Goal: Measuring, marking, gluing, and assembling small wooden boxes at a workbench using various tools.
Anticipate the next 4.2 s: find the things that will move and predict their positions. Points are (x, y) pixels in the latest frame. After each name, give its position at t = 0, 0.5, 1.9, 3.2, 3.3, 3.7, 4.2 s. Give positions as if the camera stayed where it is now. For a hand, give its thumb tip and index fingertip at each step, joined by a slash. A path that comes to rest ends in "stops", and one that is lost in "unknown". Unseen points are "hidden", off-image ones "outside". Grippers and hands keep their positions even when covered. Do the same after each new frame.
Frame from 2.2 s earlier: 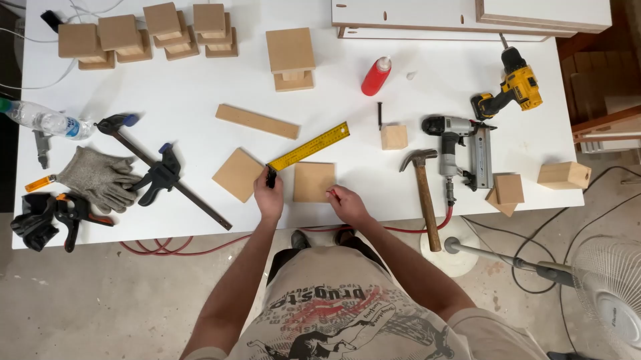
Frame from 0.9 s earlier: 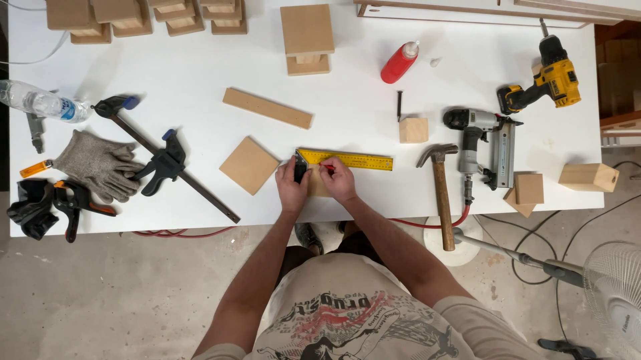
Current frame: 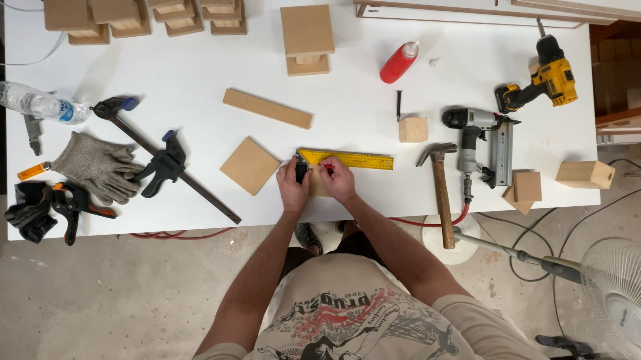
square MDF plate: (317, 181) (317, 181) (317, 181) (317, 181) (317, 181) (334, 182) (326, 190)
right hand: (322, 166)/(323, 163) (322, 166)/(323, 164) (322, 166)/(323, 164) (322, 167)/(323, 164) (323, 166)/(323, 163) (348, 208)/(341, 190) (330, 206)/(325, 197)

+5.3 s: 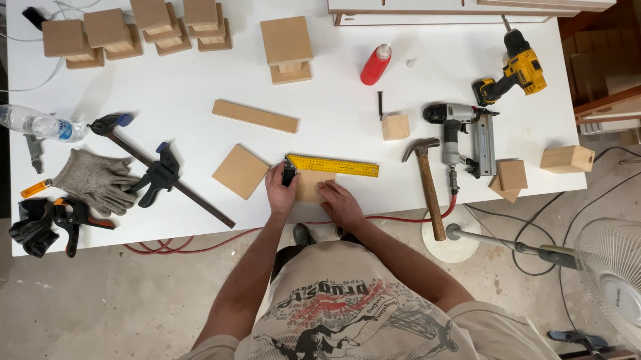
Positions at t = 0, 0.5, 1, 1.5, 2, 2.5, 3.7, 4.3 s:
yellow try square with black handle: (327, 165) (327, 165) (327, 165) (328, 165) (328, 165) (327, 165) (200, 113) (203, 119)
short red pencil: hidden hidden hidden (339, 176) (337, 176) (328, 172) (365, 186) (370, 167)
left hand: (297, 175)/(282, 160) (300, 175)/(282, 161) (300, 175)/(282, 161) (300, 175)/(283, 161) (300, 175)/(283, 161) (300, 175)/(283, 161) (181, 150)/(160, 148) (179, 151)/(163, 146)
right hand: (320, 202)/(316, 188) (321, 203)/(316, 188) (322, 199)/(318, 188) (333, 176)/(334, 171) (332, 175)/(332, 170) (325, 175)/(324, 170) (362, 192)/(368, 193) (335, 202)/(323, 181)

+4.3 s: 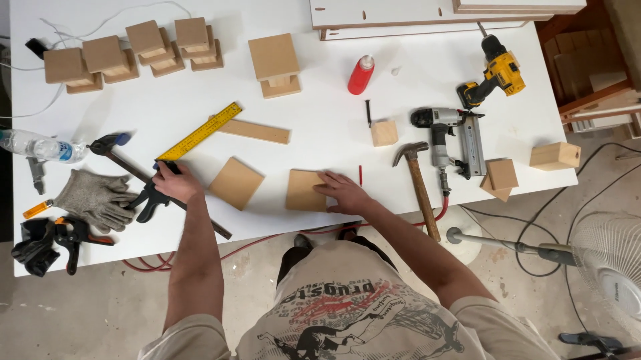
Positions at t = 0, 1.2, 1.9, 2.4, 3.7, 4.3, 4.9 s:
square MDF plate: (306, 190) (313, 178) stops
tall pine block with a knot: (555, 156) (555, 156) (555, 156) (555, 156) (452, 155) (352, 191) (303, 210)
left hand: (174, 167)/(158, 163) (302, 205)/(291, 186) (259, 201)/(253, 196) (273, 208)/(271, 201) (376, 192)/(371, 183) (345, 225)/(344, 196) (271, 221)/(308, 211)
right hand: (328, 209)/(315, 189) (371, 196)/(366, 202) (361, 192)/(368, 202) (382, 159)/(392, 155) (495, 144)/(483, 144) (371, 172)/(362, 168) (325, 212)/(322, 192)

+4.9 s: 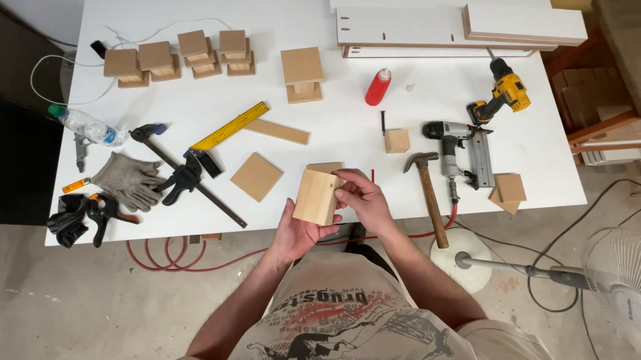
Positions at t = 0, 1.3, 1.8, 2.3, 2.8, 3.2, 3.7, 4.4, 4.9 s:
tall pine block with a knot: (317, 197) (320, 170) (321, 184) (330, 195) (328, 201) (327, 198) stops
red glue bottle: (378, 87) (381, 79) (424, 107) (367, 164) (366, 168) (367, 164) (363, 162) (365, 166) (370, 162)
left hand: (289, 196)/(323, 192) (316, 161)/(309, 158) (302, 173)/(317, 178) (307, 181)/(328, 187) (303, 184)/(326, 192) (300, 181)/(325, 190) stops
right hand: (338, 193)/(337, 174) (368, 80)/(378, 81) (433, 108)/(454, 80) (341, 180)/(361, 143) (341, 177)/(364, 144) (338, 175)/(362, 141) (335, 172)/(357, 136) (339, 172)/(359, 139) (349, 171)/(368, 139)

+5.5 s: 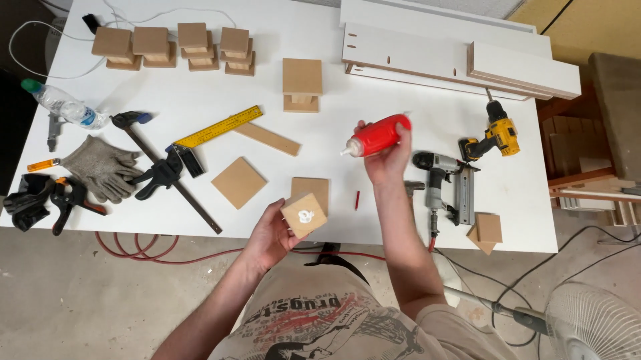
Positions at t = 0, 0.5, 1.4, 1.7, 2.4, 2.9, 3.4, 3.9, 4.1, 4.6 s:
tall pine block with a knot: (303, 216) (276, 198) (310, 194) stops
red glue bottle: (380, 136) (355, 124) stops
left hand: (281, 200)/(300, 208) (275, 197)/(267, 187) (311, 213)/(311, 180) (305, 216)/(303, 188) stops
right hand: (399, 118)/(384, 121) (362, 123)/(346, 128) (314, 212)/(318, 183) (313, 214)/(315, 185) (314, 213)/(315, 186) (315, 213)/(316, 185) (313, 214)/(316, 185) (336, 197)/(337, 184) (331, 199)/(332, 196) (316, 196)/(326, 197)

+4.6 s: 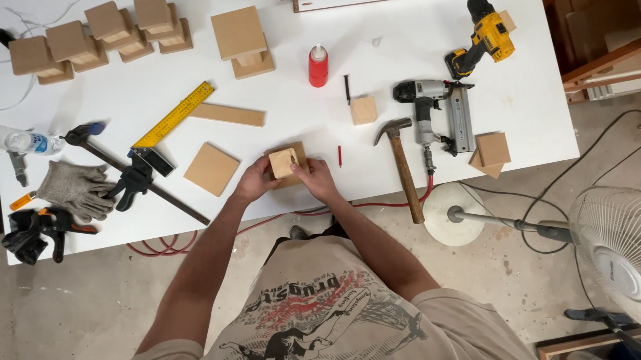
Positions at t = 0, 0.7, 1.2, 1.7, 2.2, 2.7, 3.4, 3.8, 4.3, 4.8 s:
left hand: (286, 185)/(277, 157) (286, 184)/(278, 157) (288, 185)/(277, 155) (284, 185)/(276, 157) (286, 179)/(278, 165) (290, 177)/(283, 164) (287, 175)/(280, 161) (283, 168)/(270, 138) (295, 147)/(291, 155) (300, 166)/(296, 149)
right hand: (286, 165)/(304, 161) (284, 165)/(303, 161) (283, 166)/(299, 162) (292, 151)/(311, 147) (250, 152)/(267, 148) (250, 152)/(271, 155) (251, 148)/(269, 154) (266, 155)/(270, 153) (256, 113)/(257, 108) (252, 115)/(251, 104)

